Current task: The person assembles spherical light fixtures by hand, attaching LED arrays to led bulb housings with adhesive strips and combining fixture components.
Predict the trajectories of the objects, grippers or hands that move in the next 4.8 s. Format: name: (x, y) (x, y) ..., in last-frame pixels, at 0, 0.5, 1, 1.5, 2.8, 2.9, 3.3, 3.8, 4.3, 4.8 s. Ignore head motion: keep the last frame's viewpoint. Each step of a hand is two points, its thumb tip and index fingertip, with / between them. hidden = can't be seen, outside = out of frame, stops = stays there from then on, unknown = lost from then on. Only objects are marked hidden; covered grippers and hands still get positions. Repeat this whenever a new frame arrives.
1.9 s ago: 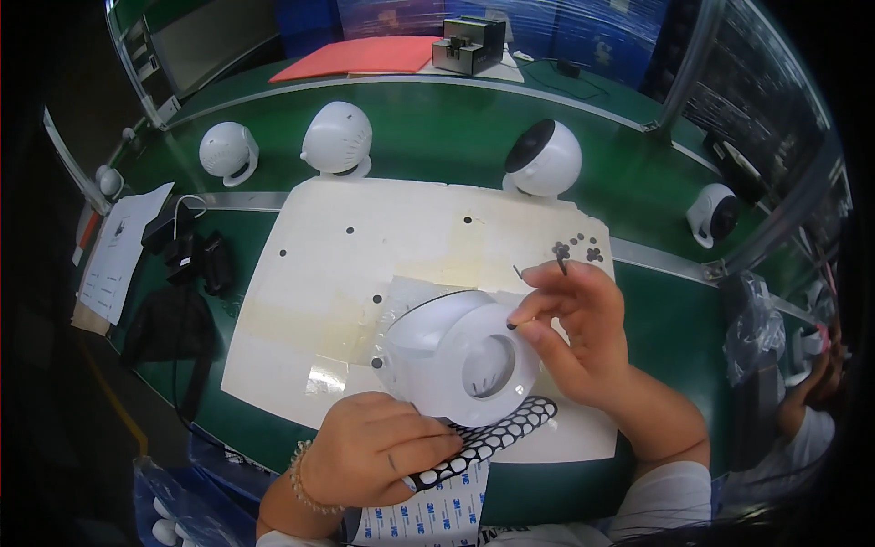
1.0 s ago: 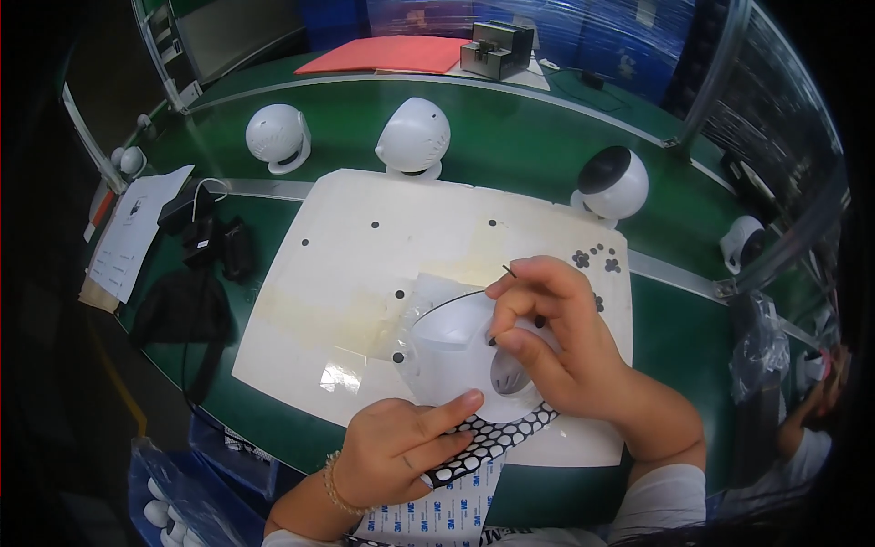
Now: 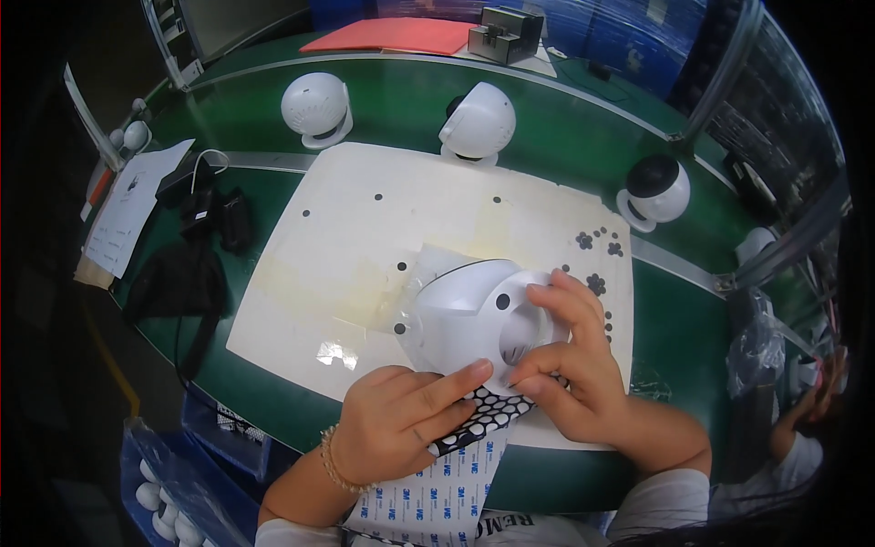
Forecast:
white spherical fixture with ring base: (479, 323) (479, 323) (486, 321) (486, 323) (494, 322) (495, 322) (493, 321) (492, 320) (529, 310) (630, 183)
3M sheet of black adhesive pads: (454, 443) (454, 443) (456, 442) (462, 439) (469, 434) (470, 434) (468, 434) (467, 434) (475, 436) (478, 431)
left hand: (459, 414)/(464, 407) (463, 410)/(464, 406) (461, 407)/(463, 400) (455, 409)/(459, 402) (458, 404)/(470, 387) (458, 404)/(470, 387) (453, 407)/(465, 393) (448, 409)/(462, 393) (445, 418)/(464, 411) (445, 424)/(464, 414)
right hand: (518, 385)/(516, 379) (512, 389)/(510, 381) (515, 432)/(518, 378) (530, 421)/(532, 398) (553, 369)/(545, 364) (553, 367)/(545, 363) (552, 366)/(543, 363) (555, 363)/(540, 356) (566, 327)/(565, 284) (621, 199)/(626, 188)

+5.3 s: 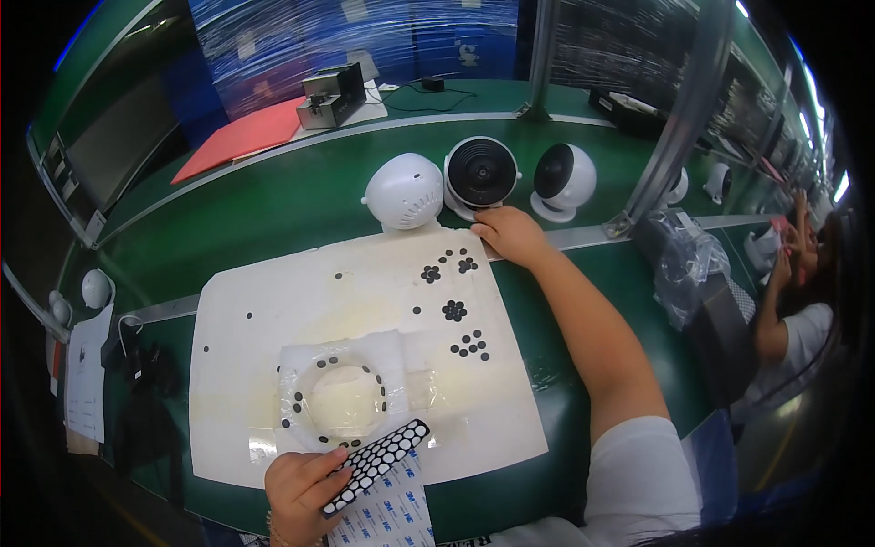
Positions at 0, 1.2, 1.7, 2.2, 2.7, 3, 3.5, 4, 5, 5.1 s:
white spherical fixture with ring base: (480, 175) (545, 192) stops
white spherical fixture with ring base: (563, 179) (563, 179) (563, 179) (563, 179) (563, 179) (563, 179) (563, 179) (394, 354) (400, 387) (400, 387)
white spherical fixture with ring base: (405, 193) (405, 193) (512, 185) (603, 244) stops
3M sheet of black adhesive pads: (379, 479) (392, 493) (390, 488) (365, 488) (346, 501) (353, 495) (343, 508) (359, 492) stops
left hand: (340, 494)/(343, 474) (360, 504)/(364, 488) (356, 497)/(365, 477) (353, 489)/(341, 467) (352, 485)/(339, 471) (352, 480)/(340, 468) (354, 489)/(340, 476) (358, 478)/(333, 473) (356, 493)/(335, 493) (355, 493)/(336, 493)
right hand: (475, 227)/(479, 222) (354, 300)/(353, 266) (499, 215)/(520, 162) (494, 350)/(503, 313) (367, 479)/(348, 477) (382, 512)/(357, 517) (365, 500)/(347, 515) (375, 435)/(351, 410) (353, 365)/(321, 297) (354, 362)/(322, 303)

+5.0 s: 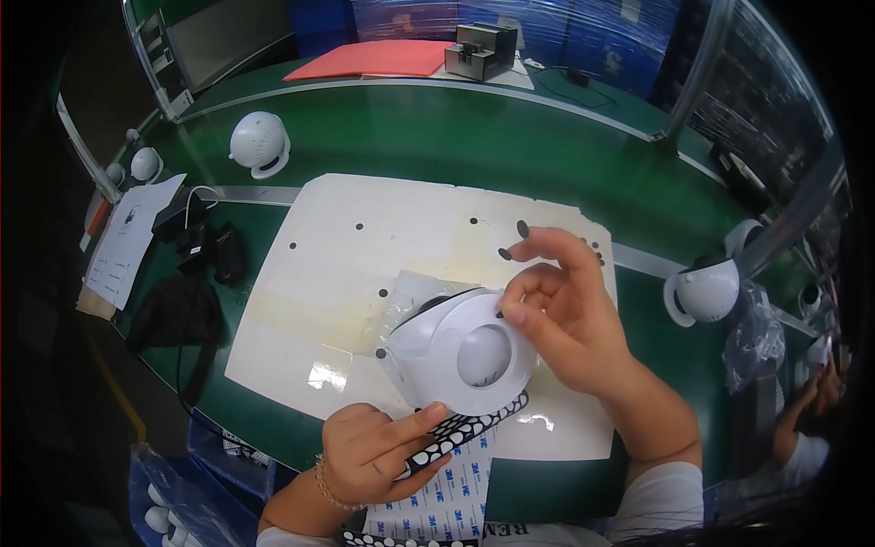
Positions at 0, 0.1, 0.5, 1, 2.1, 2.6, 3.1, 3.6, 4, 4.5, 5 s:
white spherical fixture with ring base: (462, 351) (462, 352) (460, 350) (425, 358) (410, 361) (399, 361) (389, 360) (390, 350) (372, 345) (389, 347) (412, 346)
3M sheet of black adhesive pads: (448, 454) (448, 454) (447, 452) (445, 457) (435, 460) (430, 457) (426, 453) (418, 449) stops
left hand: (439, 449)/(418, 445) (438, 449)/(419, 445) (434, 445)/(412, 446) (433, 457)/(418, 443) (430, 452)/(422, 436) (422, 450)/(427, 425) (416, 441)/(416, 426) (408, 437)/(404, 425) (400, 435)/(396, 423) (406, 437)/(400, 424) (412, 437)/(408, 422)
right hand: (513, 315)/(516, 234) (516, 312)/(517, 240) (527, 329)/(503, 284) (472, 336)/(445, 282) (496, 391)/(483, 367) (482, 400)/(479, 395) (477, 415)/(474, 396) (464, 409)/(459, 397) (457, 400)/(454, 391) (464, 405)/(459, 396) (454, 435)/(452, 417)

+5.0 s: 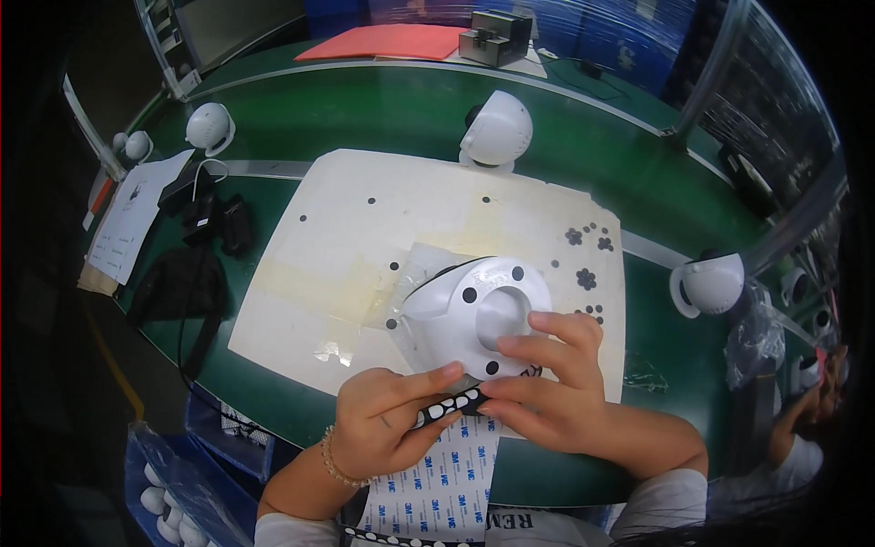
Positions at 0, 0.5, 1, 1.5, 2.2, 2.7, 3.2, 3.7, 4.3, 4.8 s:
white spherical fixture with ring base: (476, 316) (487, 318) (489, 319) (490, 319) (500, 308) (564, 107) (641, 142) stops
white spherical fixture with ring base: (498, 130) (498, 130) (498, 130) (498, 130) (498, 130) (498, 130) (667, 168) (525, 305) (473, 312) (473, 312)
3M sheet of black adhesive pads: (455, 425) (472, 419) (474, 416) (479, 413) (468, 419) (472, 421) (468, 427) (465, 436) (436, 424) (434, 423)
left hand: (448, 412)/(446, 397) (451, 413)/(450, 396) (453, 413)/(452, 393) (452, 409)/(452, 391) (444, 421)/(451, 401) (448, 431)/(468, 402) (453, 438)/(448, 411) (449, 441)/(478, 415) (438, 416)/(422, 400) (436, 417)/(423, 409)
right hand: (490, 410)/(493, 391) (552, 345)/(549, 341) (546, 348)/(546, 340) (566, 330)/(569, 286) (520, 296)/(512, 259) (543, 182)/(544, 177) (629, 205)/(642, 195) (532, 256)/(528, 246) (495, 408)/(499, 378) (509, 395)/(505, 393)

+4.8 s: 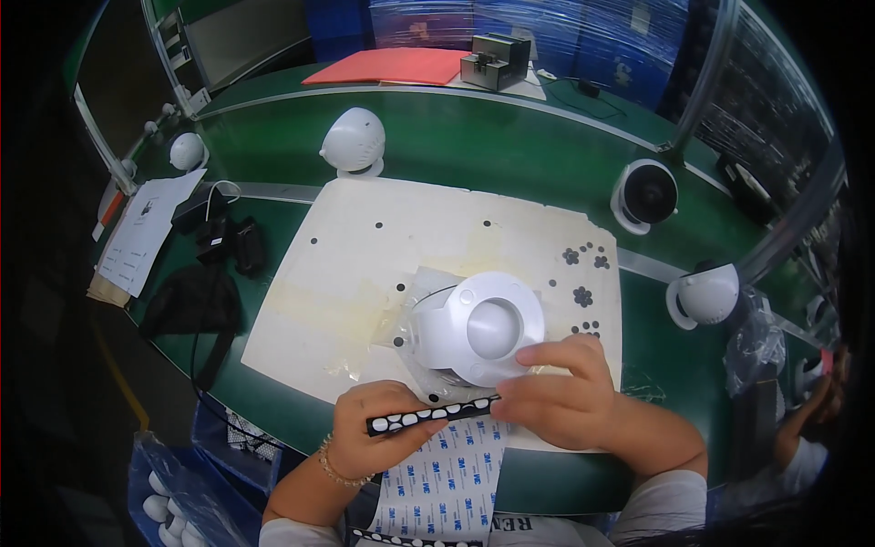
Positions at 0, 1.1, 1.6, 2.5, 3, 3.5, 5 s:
3M sheet of black adhesive pads: (439, 432) (442, 425) (442, 437) (467, 437) (467, 443) stops
left hand: (441, 427)/(429, 419) (428, 413)/(410, 417) (438, 423)/(433, 413) (449, 434)/(453, 419) (455, 432)/(459, 416) (458, 433)/(462, 415) (468, 424)/(464, 415)
right hand: (509, 405)/(505, 402) (520, 445)/(513, 447) (512, 404)/(496, 397) (535, 320)/(530, 283) (501, 317)/(495, 245) (509, 339)/(485, 305) (490, 430)/(487, 423)

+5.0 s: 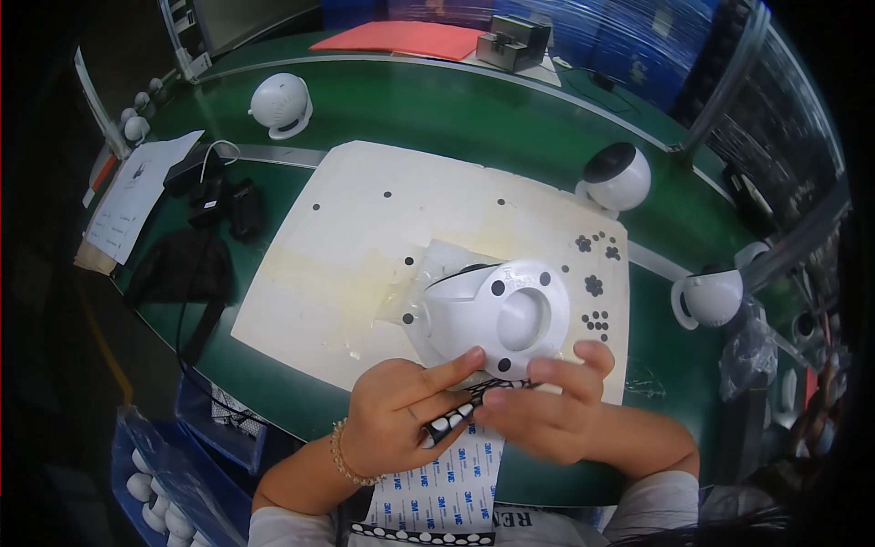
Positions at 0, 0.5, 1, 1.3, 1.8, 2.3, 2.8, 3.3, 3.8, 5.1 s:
white spherical fixture with ring base: (495, 319) (497, 317) (515, 315) (522, 311) (526, 313) (821, 243) (629, 161) (659, 177) stops
white spherical fixture with ring base: (615, 178) (615, 178) (615, 178) (615, 178) (615, 178) (615, 178) (615, 178) (726, 236) (711, 271) (483, 317)
3M sheet of black adhesive pads: (457, 429) (457, 430) (472, 418) (473, 417) (471, 417) (471, 422) (471, 424) (479, 421) (474, 432) (446, 413)
left hand: (464, 410)/(461, 400) (463, 410)/(454, 402) (467, 415)/(444, 408) (463, 412)/(448, 404) (460, 408)/(449, 400) (448, 416)/(446, 407) (451, 419)/(450, 410) (460, 417)/(466, 400) (448, 428)/(487, 407) (439, 403)/(433, 392)
right hand: (488, 417)/(486, 410) (488, 410)/(488, 396) (552, 353)/(553, 347) (552, 354)/(552, 349) (547, 366)/(551, 343) (567, 270)/(561, 234) (586, 203)/(587, 199) (674, 243)/(691, 247) (624, 244)/(619, 217) (528, 406)/(526, 397)

